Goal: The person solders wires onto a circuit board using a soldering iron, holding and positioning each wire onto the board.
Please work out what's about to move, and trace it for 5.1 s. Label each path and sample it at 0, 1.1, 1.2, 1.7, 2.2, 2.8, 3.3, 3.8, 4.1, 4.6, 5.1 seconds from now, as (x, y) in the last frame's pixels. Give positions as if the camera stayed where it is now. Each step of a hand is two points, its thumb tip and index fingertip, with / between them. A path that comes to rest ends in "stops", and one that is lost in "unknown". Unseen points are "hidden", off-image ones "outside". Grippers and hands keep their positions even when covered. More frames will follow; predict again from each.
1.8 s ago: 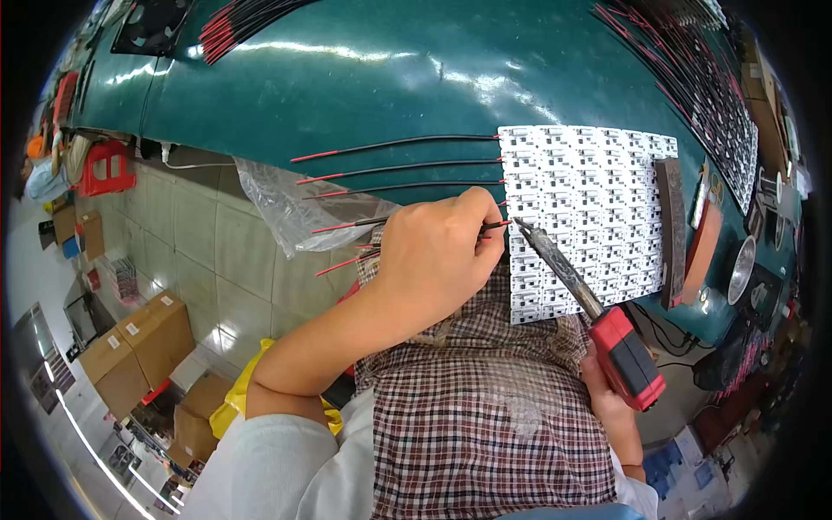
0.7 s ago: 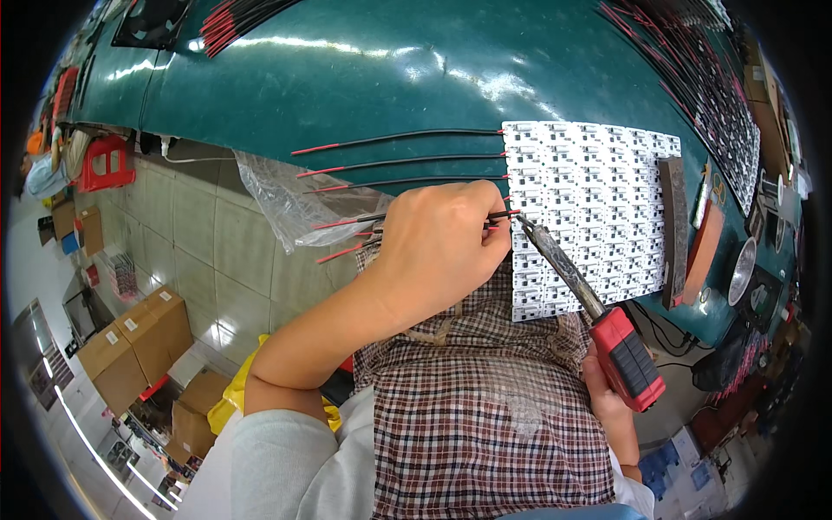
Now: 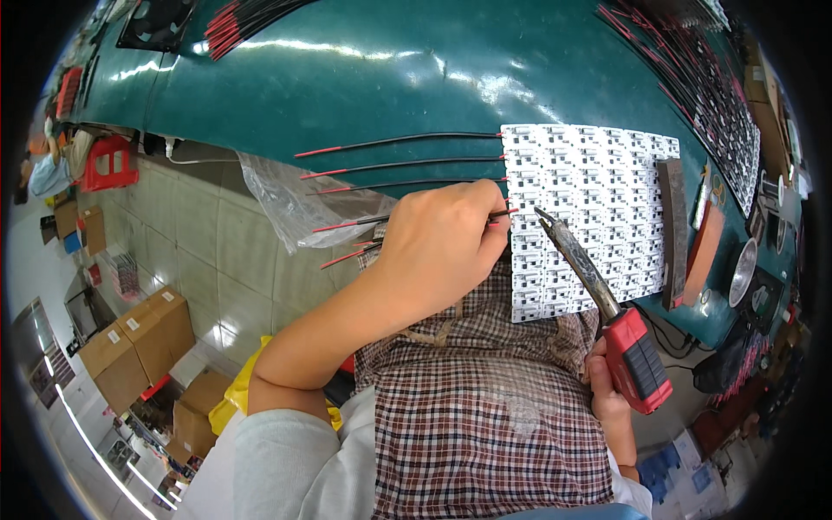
red soldering iron: (621, 328) (617, 317) (619, 317) (598, 332) (596, 325) (601, 332) (609, 335) (614, 339) (619, 350) (599, 351) (602, 351)
few black wires with red tips: (406, 238) (428, 78) (436, 117) (431, 259) (425, 258) (421, 258) (424, 261) (417, 270) (421, 289) stops
left hand: (491, 216)/(486, 215) (458, 68)/(469, 89) (467, 102)/(461, 114) (493, 243)/(487, 241) (489, 242)/(486, 239) (489, 245)/(487, 237) (493, 245)/(490, 236) (494, 236)/(487, 234) (503, 262)/(494, 258) stops
right hand: (579, 363)/(589, 348) (588, 347)/(595, 335) (590, 347)/(595, 335) (571, 370)/(582, 342) (567, 365)/(577, 342) (571, 371)/(581, 343) (571, 372)/(580, 352) (578, 372)/(585, 358) (582, 381)/(596, 363) (571, 385)/(584, 360) (571, 384)/(581, 363)

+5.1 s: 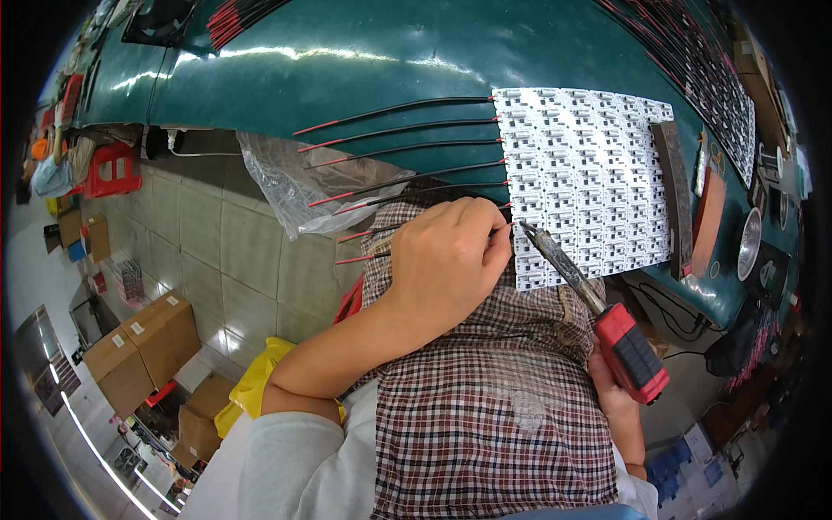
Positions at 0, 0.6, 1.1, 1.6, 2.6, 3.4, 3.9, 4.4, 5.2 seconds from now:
red soldering iron: (614, 325) (617, 327) (675, 284) (686, 210) (682, 265) (706, 268) (699, 286) (620, 334) (601, 323)
few black wires with red tips: (419, 244) (415, 237) (412, 223) (412, 223) (412, 223) (412, 223) hidden hidden hidden
bundle of black red-tipped wires: hidden hidden hidden hidden (285, 6) (262, 0) outside (457, 240) (456, 239)
left hand: (498, 229)/(494, 229) (493, 227)/(493, 229) (543, 287)/(565, 230) (554, 274)/(600, 221) (299, 9)/outside outside outside (503, 241)/(492, 221) (497, 243)/(486, 223)
right hand: (583, 362)/(592, 338) (584, 366)/(593, 345) (635, 292)/(658, 290) (673, 235)/(699, 226) (649, 275)/(672, 280) (649, 286)/(683, 269) (643, 309)/(672, 280) (580, 370)/(593, 349) (573, 355)/(584, 336)

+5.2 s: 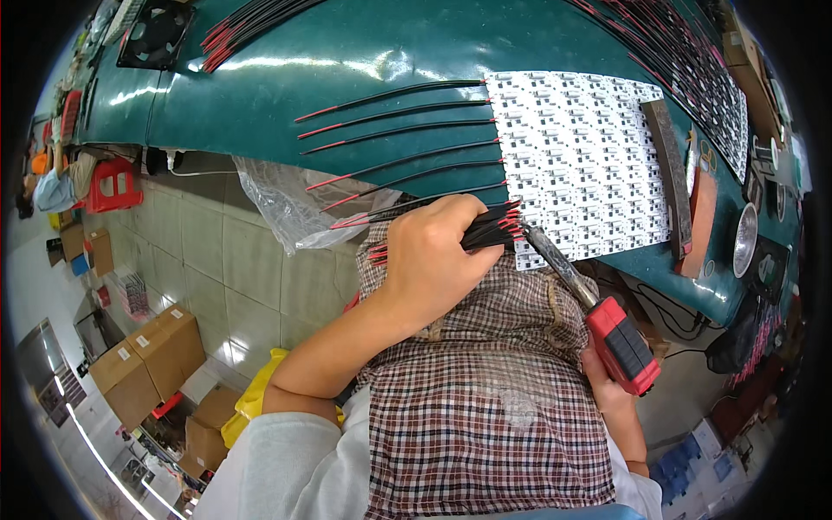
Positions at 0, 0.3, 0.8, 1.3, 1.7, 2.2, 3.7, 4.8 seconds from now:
red soldering iron: (605, 318) (610, 323) (608, 325) (621, 328) (628, 340) (610, 341) (613, 346) (614, 357)
bundle of black red-tipped wires: (449, 237) (448, 238) (447, 230) (443, 220) (419, 216) (443, 257) (445, 245) (443, 276)
left hand: (492, 239)/(479, 219) (491, 236)/(480, 219) (497, 232)/(484, 213) (499, 208)/(484, 192) (467, 192)/(461, 177) (498, 246)/(476, 241) (499, 242)/(474, 244) (497, 266)/(484, 261)
right hand: (577, 353)/(587, 332) (579, 363)/(587, 342) (578, 363)/(587, 342) (583, 365)/(593, 345) (589, 371)/(599, 352) (580, 372)/(595, 353) (584, 373)/(599, 353) (587, 383)/(602, 363)

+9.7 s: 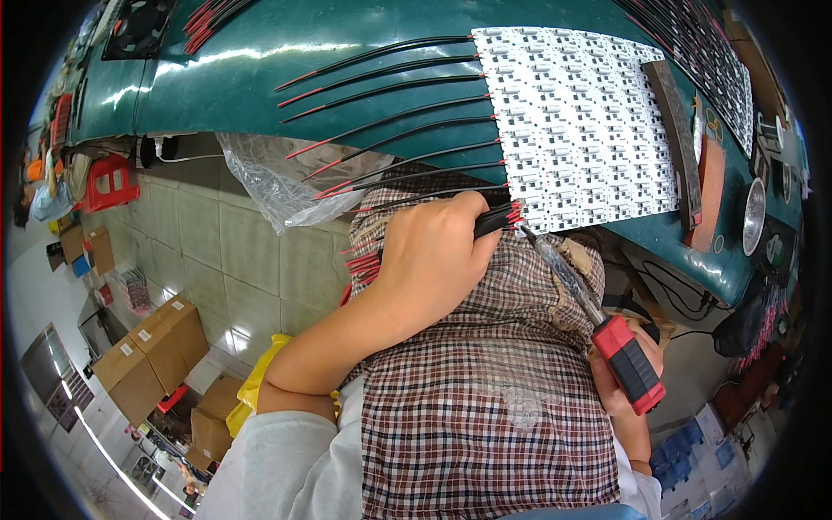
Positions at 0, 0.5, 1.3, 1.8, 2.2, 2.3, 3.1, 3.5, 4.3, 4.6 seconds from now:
red soldering iron: (612, 335) (610, 334) (610, 329) (615, 333) (610, 335) (608, 333) (646, 325) (656, 313) (679, 258) (673, 222)
bundle of black red-tipped wires: (437, 238) (444, 243) (447, 243) (447, 245) (448, 247) (447, 247) (447, 241) (442, 238) (121, 29) (402, 69)
left hand: (496, 225)/(477, 222) (506, 229)/(485, 227) (505, 229)/(487, 231) (508, 226)/(485, 234) (508, 228)/(484, 238) (508, 227)/(485, 238) (506, 227)/(482, 234) (503, 222)/(484, 211) outside (481, 50)/(468, 39)
right hand: (591, 361)/(600, 340) (589, 360)/(599, 341) (591, 360)/(599, 335) (593, 359)/(603, 336) (591, 361)/(600, 340) (590, 359)/(600, 339) (613, 346)/(624, 335) (619, 338)/(627, 325) (639, 291)/(652, 271) (637, 264)/(650, 227)

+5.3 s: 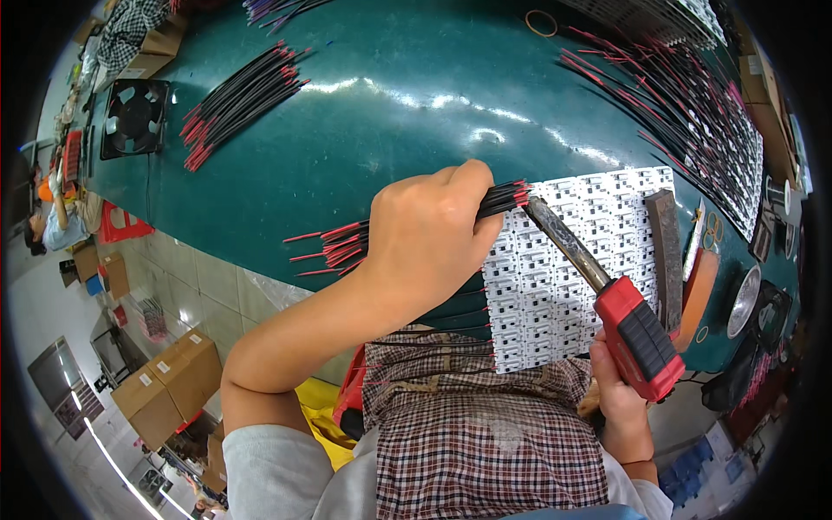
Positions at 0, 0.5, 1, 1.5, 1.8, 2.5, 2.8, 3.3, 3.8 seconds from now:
red soldering iron: (619, 303) (627, 308) (625, 309) (628, 312) (643, 311) (640, 327) (618, 327) stops
bundle of black red-tipped wires: (419, 221) (425, 226) (425, 212) (426, 211) (426, 210) (425, 248) (430, 246) (434, 250) (428, 233)
left hand: (491, 202)/(472, 200) (491, 209)/(478, 208) (497, 201)/(479, 193) (498, 208)/(482, 196) (503, 205)/(484, 192) (498, 227)/(488, 218) (497, 231)/(484, 227) (494, 237)/(486, 233) (498, 223)/(486, 211)
right hand: (584, 353)/(595, 329) (590, 354)/(600, 328) (591, 355)/(601, 331) (591, 358)/(604, 334) (603, 355)/(617, 333) (598, 369)/(612, 350) (583, 369)/(595, 347) stops

